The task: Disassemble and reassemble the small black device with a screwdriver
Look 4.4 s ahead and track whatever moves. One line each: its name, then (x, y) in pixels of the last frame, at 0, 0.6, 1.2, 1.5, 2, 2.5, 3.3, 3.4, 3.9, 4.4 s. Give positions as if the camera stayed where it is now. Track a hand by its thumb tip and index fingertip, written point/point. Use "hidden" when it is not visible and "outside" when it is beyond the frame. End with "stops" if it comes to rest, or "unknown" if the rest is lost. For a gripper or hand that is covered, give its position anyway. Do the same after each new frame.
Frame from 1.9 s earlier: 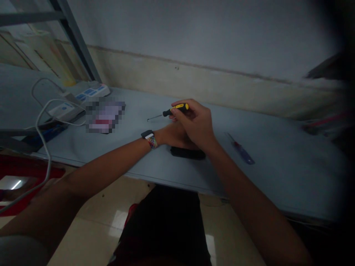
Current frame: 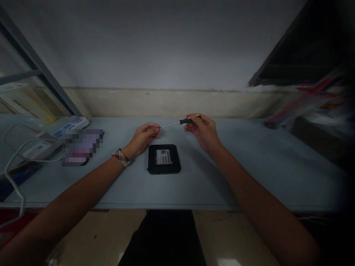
yellow and black screwdriver: (185, 121) (185, 121) (184, 121) (183, 121) (189, 121) (168, 136) (162, 140) (162, 140) (161, 141) (159, 142)
tiny dark screw: (160, 127) (160, 128) (159, 127) (158, 126) (157, 140) hidden hidden hidden hidden hidden
left hand: (159, 129)/(158, 128) (159, 129)/(157, 129) (158, 129)/(156, 128) (157, 128)/(155, 126) (159, 133)/(160, 134) (168, 150)/(170, 147) (169, 151)/(171, 146) (169, 151)/(171, 145) (169, 151)/(169, 146) (168, 152)/(169, 147)
right hand: (190, 114)/(188, 117) (190, 114)/(189, 116) (188, 118)/(192, 115) (187, 118)/(193, 117) (192, 116)/(195, 106) (170, 138)/(172, 120) (165, 144)/(163, 127) (164, 144)/(163, 127) (164, 145)/(160, 128) (161, 148)/(155, 130)

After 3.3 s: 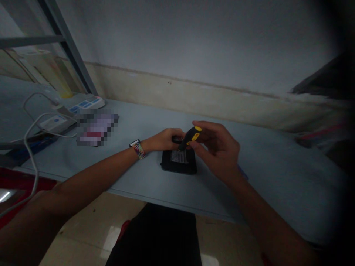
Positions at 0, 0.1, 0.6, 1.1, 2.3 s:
right hand: (189, 143)/(193, 123) (188, 143)/(193, 124) (187, 144)/(189, 125) (185, 146)/(185, 126) (181, 146)/(180, 127)

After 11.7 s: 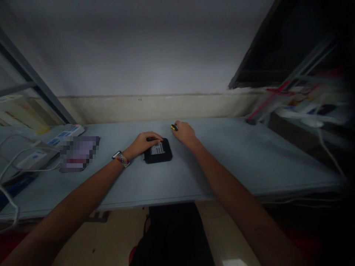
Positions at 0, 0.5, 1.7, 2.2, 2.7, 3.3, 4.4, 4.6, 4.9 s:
yellow and black screwdriver: (175, 129) (178, 132) (178, 132) (178, 132) (178, 132) (178, 131) (170, 128) (169, 127) (166, 128)
small black device with white label: (158, 150) (159, 150) (160, 148) (157, 144) (157, 144) (160, 149) (164, 156) stops
small blue screwdriver: (201, 151) (201, 151) (172, 125) hidden hidden hidden hidden hidden hidden
left hand: (159, 140)/(162, 140) (153, 136)/(156, 136) (161, 142)/(165, 137) (149, 130)/(152, 132) (145, 131)/(144, 136) (154, 139)/(151, 141) (155, 145)/(154, 147) stops
right hand: (174, 129)/(175, 127) (188, 119)/(192, 121) (169, 124)/(176, 126) (181, 127)/(183, 126) (185, 130)/(187, 130) (175, 132)/(175, 127) (169, 127)/(171, 115) (168, 127)/(173, 111) (165, 129)/(170, 113)

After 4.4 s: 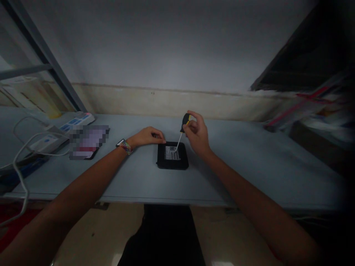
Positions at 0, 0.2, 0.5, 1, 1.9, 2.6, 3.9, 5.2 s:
yellow and black screwdriver: (184, 127) (183, 126) (180, 126) (171, 126) (170, 128) stops
right hand: (184, 126)/(186, 112) (182, 125)/(190, 109) (179, 128)/(186, 111) (174, 119)/(171, 113) (171, 119)/(168, 117) (173, 121)/(168, 119) (173, 119)/(170, 119) (170, 119)/(166, 119)

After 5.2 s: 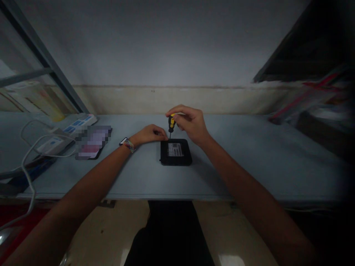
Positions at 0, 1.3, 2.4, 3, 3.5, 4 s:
right hand: (171, 116)/(167, 116) (169, 112)/(171, 113) (166, 117)/(176, 113) (166, 117)/(171, 111) (174, 112)/(166, 110) (167, 117)/(170, 113)

